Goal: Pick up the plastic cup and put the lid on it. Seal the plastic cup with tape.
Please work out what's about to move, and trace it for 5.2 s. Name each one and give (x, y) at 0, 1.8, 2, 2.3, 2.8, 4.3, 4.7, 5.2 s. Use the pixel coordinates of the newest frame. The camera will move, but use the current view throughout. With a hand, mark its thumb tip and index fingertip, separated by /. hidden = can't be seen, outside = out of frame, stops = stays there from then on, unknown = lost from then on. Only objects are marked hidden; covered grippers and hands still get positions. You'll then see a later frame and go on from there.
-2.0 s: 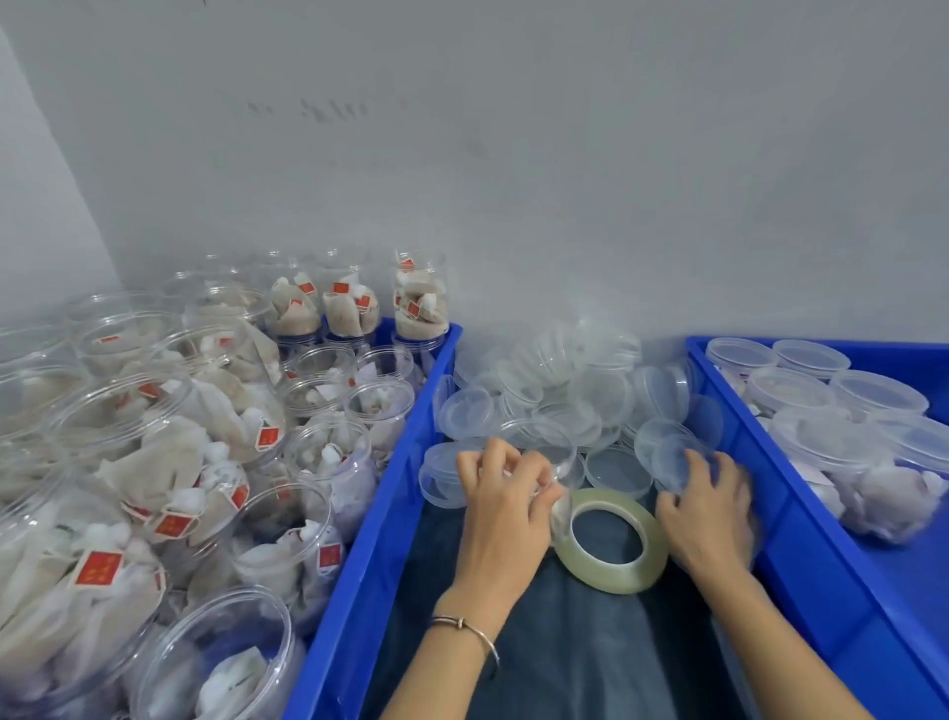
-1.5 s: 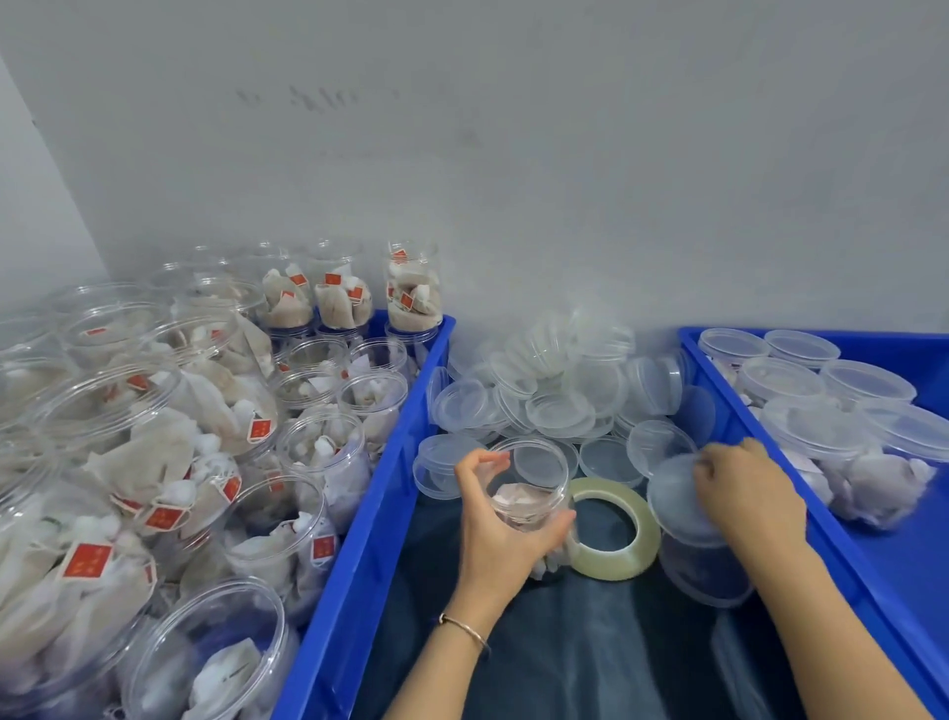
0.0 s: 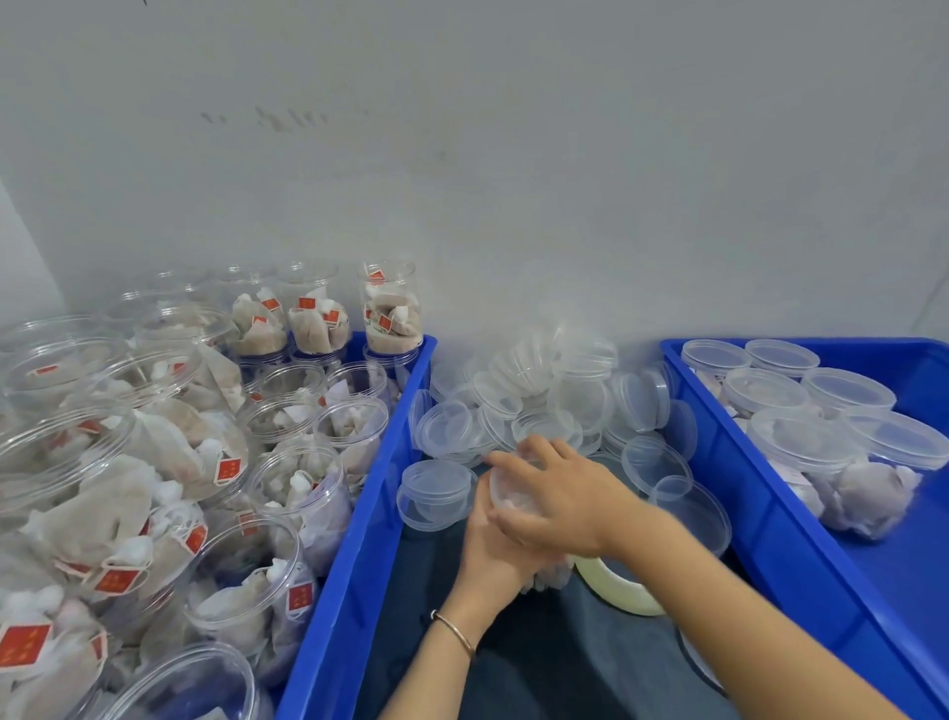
clear plastic cup of tea bags: (534, 546) hidden (536, 547) (545, 545) (586, 569) stops
translucent round plastic lid: (517, 484) (526, 504) (534, 506) (543, 504) hidden (590, 510) stops
yellowish roll of clear tape: (626, 569) (626, 569) (626, 569) (636, 555) (625, 444) (649, 453) (658, 446) (648, 455)
right hand: (486, 504)/(492, 449) (490, 503)/(485, 470) (558, 460)/(547, 440) (590, 595)/(607, 573) (597, 482)/(578, 449) (588, 484)/(587, 440) (588, 477)/(584, 449) (577, 476)/(578, 441)

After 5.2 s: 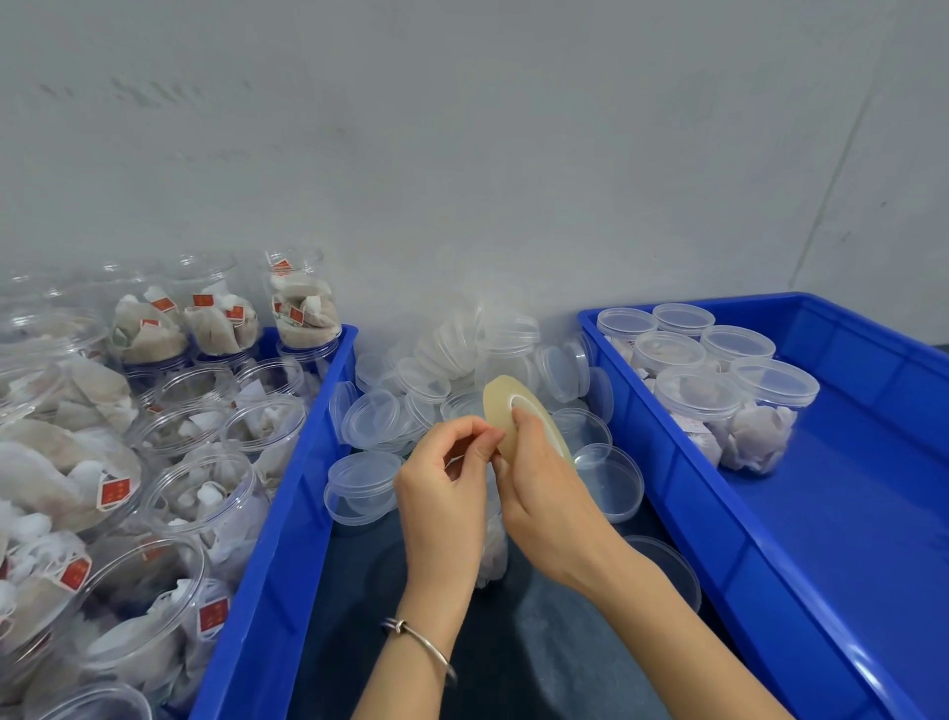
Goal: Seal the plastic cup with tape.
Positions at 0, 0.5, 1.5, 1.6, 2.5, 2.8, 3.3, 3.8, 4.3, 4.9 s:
clear plastic cup of tea bags: (492, 537) (492, 537) (492, 537) (492, 537) (492, 537) (492, 537) (492, 537) (448, 534) (457, 524) (441, 560)
translucent round plastic lid: (488, 481) (488, 481) (488, 481) (488, 481) (488, 481) (488, 481) (488, 481) (444, 482) (447, 478) (434, 509)
yellowish roll of clear tape: (525, 423) (535, 415) (534, 423) (535, 422) (593, 485) (585, 486) (563, 470) (546, 471) (559, 468) (545, 426)
left hand: (493, 432)/(498, 432) (517, 433)/(498, 410) (502, 444)/(501, 442) (511, 448)/(503, 440) (407, 550)/(411, 560) (410, 541)/(410, 556) (410, 516)/(409, 527) (414, 498)/(422, 471) (516, 517)/(449, 483) (473, 576)/(433, 510)
right hand: (492, 451)/(492, 417) (508, 451)/(503, 409) (505, 455)/(500, 413) (509, 457)/(501, 413) (554, 517)/(526, 468) (546, 509)/(520, 464) (532, 497)/(501, 448) (520, 489)/(489, 445) (527, 491)/(530, 453) (533, 449)/(548, 451)

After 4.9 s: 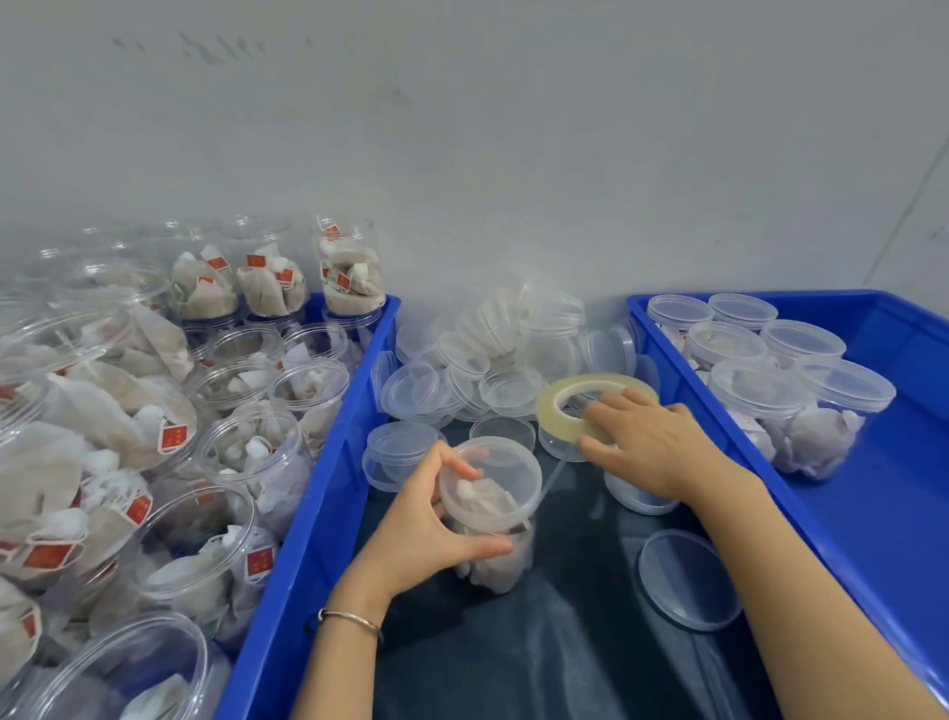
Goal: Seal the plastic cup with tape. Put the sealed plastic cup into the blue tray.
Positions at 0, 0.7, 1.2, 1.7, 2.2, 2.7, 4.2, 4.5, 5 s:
clear plastic cup of tea bags: (492, 531) (488, 513) (455, 522) (467, 525) (467, 513) (445, 473) (788, 481) stops
translucent round plastic lid: (491, 480) (495, 459) (460, 459) (450, 450) (432, 418) (414, 385) (794, 449) stops
yellowish roll of clear tape: (596, 408) (539, 409) (556, 416) (520, 410) (562, 433) (588, 452) (544, 516) stops
left hand: (511, 552)/(474, 483) (559, 483)/(481, 427) (478, 509)/(496, 437) (500, 445)/(494, 437) (508, 443)/(502, 437) (461, 391)/(458, 393) (707, 393)/(686, 356) (404, 347)/(383, 311) (322, 394)/(332, 404)
right hand: (577, 432)/(592, 436) (527, 444)/(548, 445) (543, 443)/(560, 438) (504, 440)/(523, 436) (521, 452)/(548, 466) (552, 465)/(571, 498) (764, 423)/(859, 412) (458, 408)/(472, 356) (351, 444)/(343, 378)

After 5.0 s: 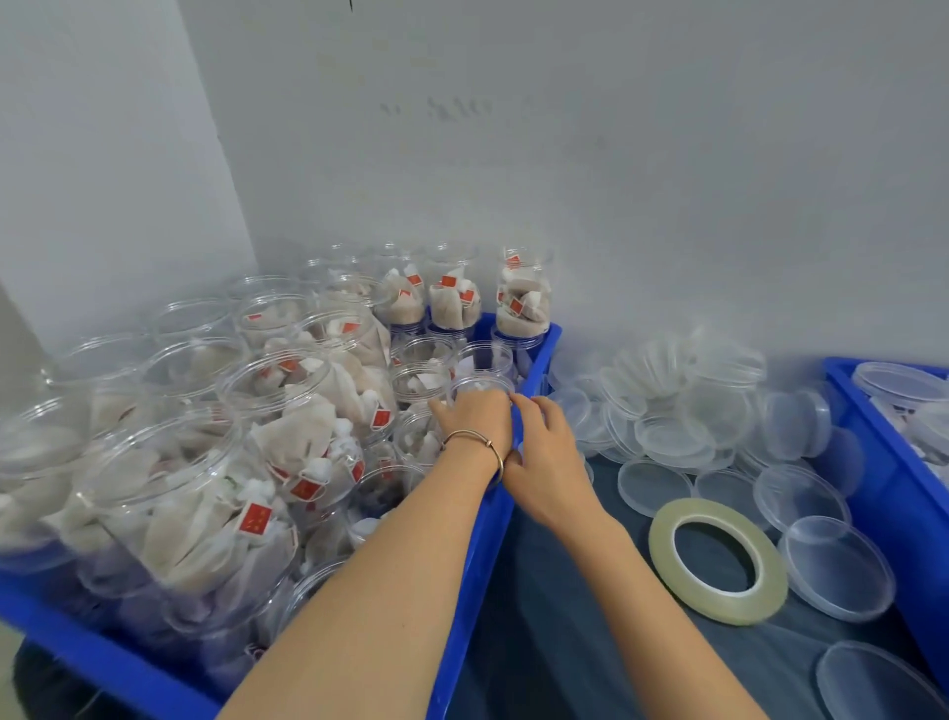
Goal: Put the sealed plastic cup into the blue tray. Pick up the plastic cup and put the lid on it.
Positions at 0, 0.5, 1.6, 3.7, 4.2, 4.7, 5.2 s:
yellowish roll of clear tape: (718, 560) (718, 560) (718, 560) (718, 560) (718, 560) (718, 560) (846, 545)
clear plastic cup of tea bags: (479, 408) (591, 368) (645, 535) (654, 542) (658, 546) (659, 547) (669, 555)
translucent round plastic lid: (654, 487) hidden (656, 474) (654, 497) (656, 498) (657, 499) (669, 506)
translucent round plastic lid: (878, 687) (878, 687) (878, 687) (878, 687) (920, 604) (735, 473) (775, 490)
left hand: (492, 405)/(497, 415) (606, 346)/(615, 349) (689, 559)/(631, 469) (709, 572)/(637, 475) (702, 558)/(645, 473) (704, 557)/(644, 475) (723, 577)/(662, 485)
right hand: (516, 455)/(515, 394) (601, 479)/(623, 440) (683, 453)/(652, 426) (746, 555)/(759, 509) (880, 628)/(897, 640) (694, 478)/(705, 445) (802, 535)/(802, 573)

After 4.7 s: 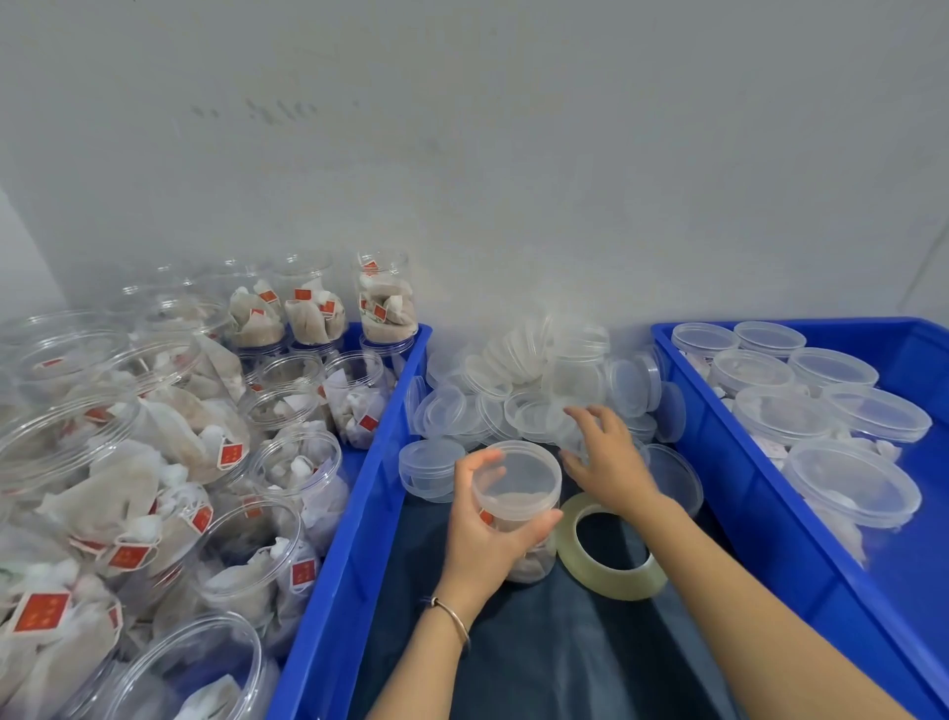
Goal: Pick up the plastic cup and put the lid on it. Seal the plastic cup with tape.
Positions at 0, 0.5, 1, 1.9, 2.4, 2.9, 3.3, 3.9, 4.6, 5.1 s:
yellowish roll of clear tape: (614, 545) (622, 489) (601, 476) (605, 477) (625, 468) (658, 483) (692, 495) (698, 513) (685, 483) (679, 483)
clear plastic cup of tea bags: (520, 523) (530, 528) (571, 534) (571, 534) (571, 534) (571, 534) (571, 534) (571, 534) (571, 534) (567, 525)
translucent round plastic lid: (516, 478) (527, 482) (558, 477) stops
translucent round plastic lid: (590, 438) (614, 446) stops
left hand: (562, 521)/(507, 457) (579, 535)/(524, 464) (587, 423)/(571, 388) (586, 474)/(586, 452) (587, 460)/(587, 459) (614, 479)/(621, 493) (646, 493)/(625, 491) (519, 543)/(509, 557) (519, 517)/(513, 533) (524, 501)/(522, 466)
right hand: (559, 450)/(565, 418) (634, 482)/(640, 514) (587, 494)/(607, 499) (590, 520)/(589, 461) (610, 522)/(598, 457) (634, 525)/(632, 472) (646, 536)/(647, 455) (633, 544)/(602, 484) (621, 509)/(599, 473) (609, 524)/(597, 487)

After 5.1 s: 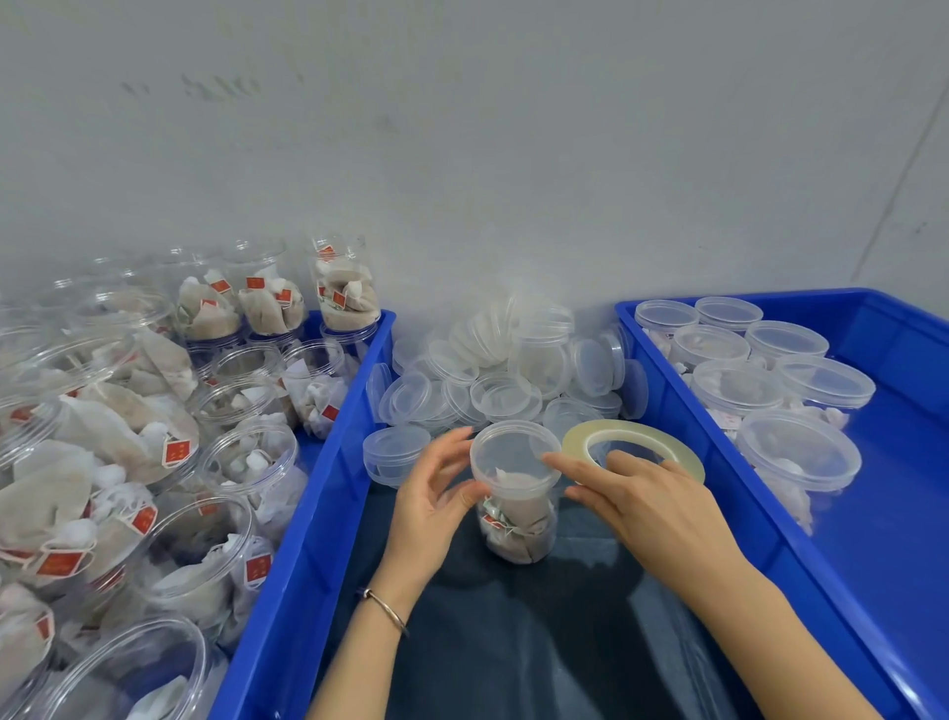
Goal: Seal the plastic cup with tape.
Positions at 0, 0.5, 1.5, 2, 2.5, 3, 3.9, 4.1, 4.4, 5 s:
yellowish roll of clear tape: (632, 459) (604, 475) (521, 410) (519, 420) (557, 420) (542, 424) (553, 427) (554, 425) (554, 426) (566, 436)
clear plastic cup of tea bags: (517, 506) (502, 499) (478, 533) (477, 524) (476, 515) (462, 507) (478, 503) stops
translucent round plastic lid: (516, 457) (498, 449) (475, 482) (475, 475) (470, 462) (459, 457) (469, 447) stops
left hand: (484, 484)/(481, 450) (541, 503)/(486, 444) (487, 561)/(458, 475) (471, 536)/(451, 435) (521, 485)/(450, 423) (469, 513)/(469, 420) (526, 447)/(472, 404) (529, 449)/(472, 404) (520, 445)/(473, 405) (514, 443)/(473, 403)
right hand: (566, 503)/(555, 466) (583, 486)/(578, 459) (516, 435)/(535, 431) (513, 447)/(519, 439) (551, 457)/(562, 455) (528, 448)/(545, 447) (528, 445)/(542, 446) (529, 445)/(545, 447) (528, 445)/(544, 447) (526, 456)/(551, 469)

